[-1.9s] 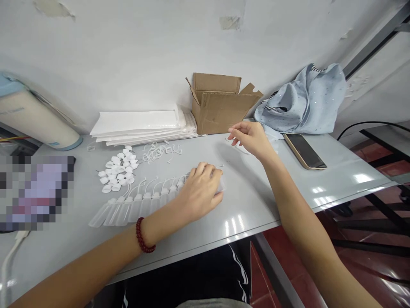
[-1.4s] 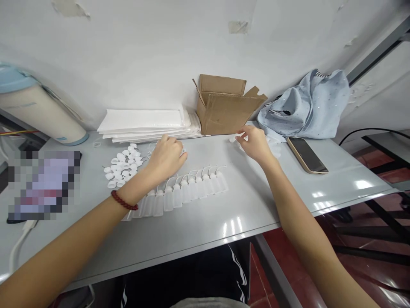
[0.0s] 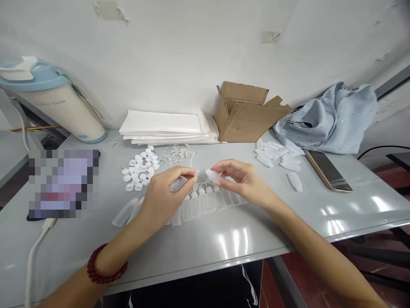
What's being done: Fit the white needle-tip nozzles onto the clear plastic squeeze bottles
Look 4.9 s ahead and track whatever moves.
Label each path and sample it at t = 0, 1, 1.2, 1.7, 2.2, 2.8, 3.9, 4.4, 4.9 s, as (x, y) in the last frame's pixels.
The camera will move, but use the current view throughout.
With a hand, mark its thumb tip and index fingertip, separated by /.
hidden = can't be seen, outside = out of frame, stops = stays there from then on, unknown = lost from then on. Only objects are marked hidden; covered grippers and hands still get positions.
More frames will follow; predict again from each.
clear plastic squeeze bottle: (215, 177) (214, 184) (215, 184) (226, 188) (256, 194) (253, 194) stops
clear plastic squeeze bottle: hidden hidden hidden hidden hidden (260, 152) (246, 150) (210, 178) (212, 183)
white needle-tip nozzle: (195, 173) (209, 173) (209, 173) (217, 169) (246, 177) (244, 178) stops
white needle-tip nozzle: hidden hidden hidden hidden hidden hidden (186, 152) (198, 171) (204, 176)
left hand: (194, 178)/(197, 178) (199, 189)/(216, 185) (203, 188)/(212, 176) (223, 191)/(227, 176) (256, 200)/(251, 187) (252, 202)/(251, 184) (190, 154)/(189, 155) (204, 176)/(202, 174) (204, 182)/(210, 178)
right hand: (216, 183)/(212, 171) (215, 186)/(210, 173) (215, 186)/(210, 174) (227, 179)/(220, 172) (275, 140)/(270, 138) (266, 150)/(261, 148) (247, 152)/(252, 150) (221, 187)/(224, 178) (217, 191)/(216, 176)

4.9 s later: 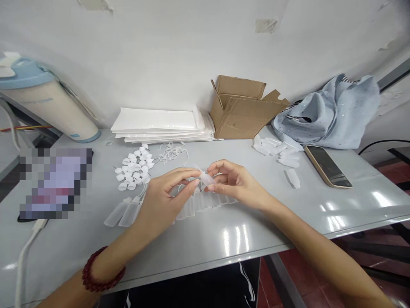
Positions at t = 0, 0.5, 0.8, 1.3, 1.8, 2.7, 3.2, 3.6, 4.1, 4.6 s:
clear plastic squeeze bottle: (208, 181) (209, 175) (210, 180) (208, 183) (214, 175) (243, 184) (241, 184) (244, 185) hidden hidden
clear plastic squeeze bottle: hidden hidden hidden hidden hidden hidden (261, 146) (255, 149) (228, 172) (211, 185)
white needle-tip nozzle: (199, 174) (201, 170) (199, 176) (198, 179) (210, 162) (229, 169) (238, 172) (239, 174) hidden hidden
white needle-tip nozzle: hidden hidden hidden hidden hidden hidden hidden (185, 152) (200, 173) (194, 186)
left hand: (197, 180)/(202, 176) (200, 185)/(207, 177) (204, 181)/(203, 181) (207, 182)/(209, 183) (221, 185)/(216, 166) (252, 193)/(247, 183) (249, 194)/(240, 182) (186, 151)/(187, 151) (202, 172)/(200, 173) (204, 182)/(203, 199)
right hand: (210, 189)/(209, 174) (210, 184)/(209, 174) (207, 191)/(214, 178) (208, 193)/(205, 177) (217, 174)/(220, 167) (276, 130)/(271, 137) (266, 147)/(260, 141) (257, 152)/(251, 147) (220, 173)/(215, 166) (212, 191)/(204, 179)

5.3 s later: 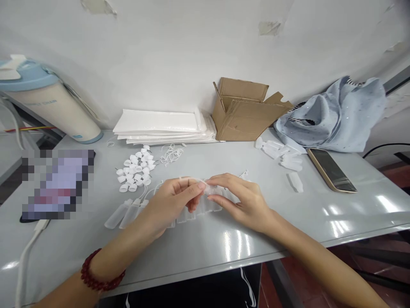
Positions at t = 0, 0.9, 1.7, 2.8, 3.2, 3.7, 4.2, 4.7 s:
clear plastic squeeze bottle: (214, 191) (210, 189) (218, 185) (263, 193) (261, 194) (262, 191) stops
clear plastic squeeze bottle: (295, 181) (295, 181) (295, 181) (295, 181) (309, 184) (326, 181) (326, 184) (268, 138)
white needle-tip nozzle: (203, 183) (201, 183) (211, 166) hidden hidden (253, 177) stops
left hand: (207, 182)/(201, 200) (208, 187)/(209, 189) (215, 192)/(222, 172) (265, 197)/(260, 190) (264, 199)/(261, 186) (222, 177)/(217, 166) (183, 169)/(184, 166) (152, 157)/(154, 153)
right hand: (212, 197)/(206, 187) (209, 199)/(209, 182) (224, 184)/(213, 171) (296, 158)/(291, 159) (289, 178)/(305, 174) (311, 167)/(319, 165) (326, 186)/(331, 183) (262, 144)/(260, 138)

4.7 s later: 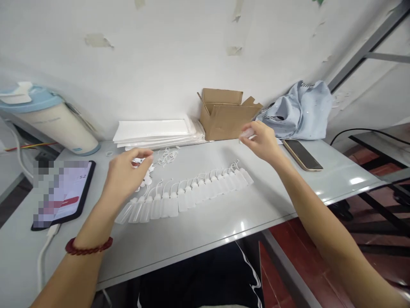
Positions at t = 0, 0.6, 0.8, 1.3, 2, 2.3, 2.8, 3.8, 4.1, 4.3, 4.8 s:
clear plastic squeeze bottle: (247, 133) (229, 146) (223, 150) (211, 164) (208, 168) (208, 169) (207, 167) (208, 165) (206, 172) (204, 178) (201, 179)
white needle-tip nozzle: hidden (172, 159) (172, 160) (188, 160) (190, 166) (190, 168) (191, 168) (196, 160) (195, 164) (193, 165) (204, 160)
left hand: (153, 157)/(154, 155) (173, 168)/(175, 164) (176, 168)/(176, 164) (164, 157)/(180, 161) (157, 153)/(177, 160) (157, 152)/(179, 162) (157, 152)/(178, 161) (176, 164)/(189, 162) (198, 186)/(197, 169) (202, 188)/(199, 171) (197, 188)/(204, 166)
right hand: (243, 139)/(241, 134) (223, 146)/(221, 141) (219, 151)/(214, 147) (205, 167)/(204, 162) (204, 175)/(201, 164) (204, 176)/(201, 165) (204, 175)/(202, 164) (206, 170)/(204, 164) (204, 165)/(199, 171) (200, 168)/(196, 176) (200, 183)/(189, 174)

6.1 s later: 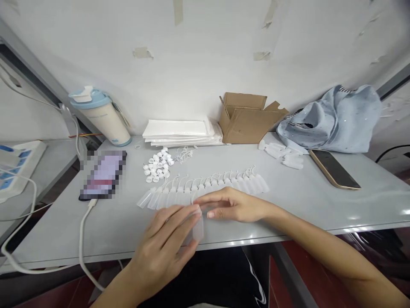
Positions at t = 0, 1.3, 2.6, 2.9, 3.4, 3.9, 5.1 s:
clear plastic squeeze bottle: (198, 225) (172, 240) (173, 230) (173, 230) (171, 229) stops
white needle-tip nozzle: (193, 203) (175, 220) (177, 213) stops
left hand: (190, 231)/(202, 217) (166, 245)/(175, 226) (167, 237)/(177, 218) (167, 236)/(177, 217) (167, 234)/(177, 217) (174, 182)/(179, 171) (184, 156)/(193, 157)
right hand: (207, 218)/(189, 207) (195, 230)/(180, 221) (198, 214)/(183, 213) (198, 213)/(184, 211) (217, 185)/(199, 184) (260, 138)/(248, 134) (263, 147)/(257, 145)

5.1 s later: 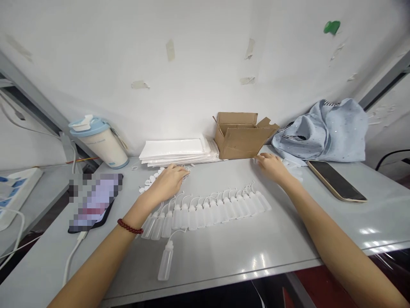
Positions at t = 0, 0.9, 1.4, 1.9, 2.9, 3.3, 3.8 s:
clear plastic squeeze bottle: (259, 159) (257, 164) (256, 164) (255, 165) (255, 164) (256, 165) (235, 173)
white needle-tip nozzle: hidden (185, 173) (178, 167) (181, 166) (183, 167) (182, 167) (195, 180)
left hand: (181, 176)/(190, 176) (181, 181)/(188, 180) (174, 170)/(181, 167) (178, 171)/(182, 161) (182, 176)/(186, 164) (182, 174)/(185, 162) (193, 178)/(190, 177)
right hand: (260, 162)/(254, 159) (257, 165)/(254, 164) (257, 166)/(252, 164) (257, 166)/(252, 164) (257, 167)/(251, 164) (257, 167)/(251, 165) (231, 174)/(228, 166)

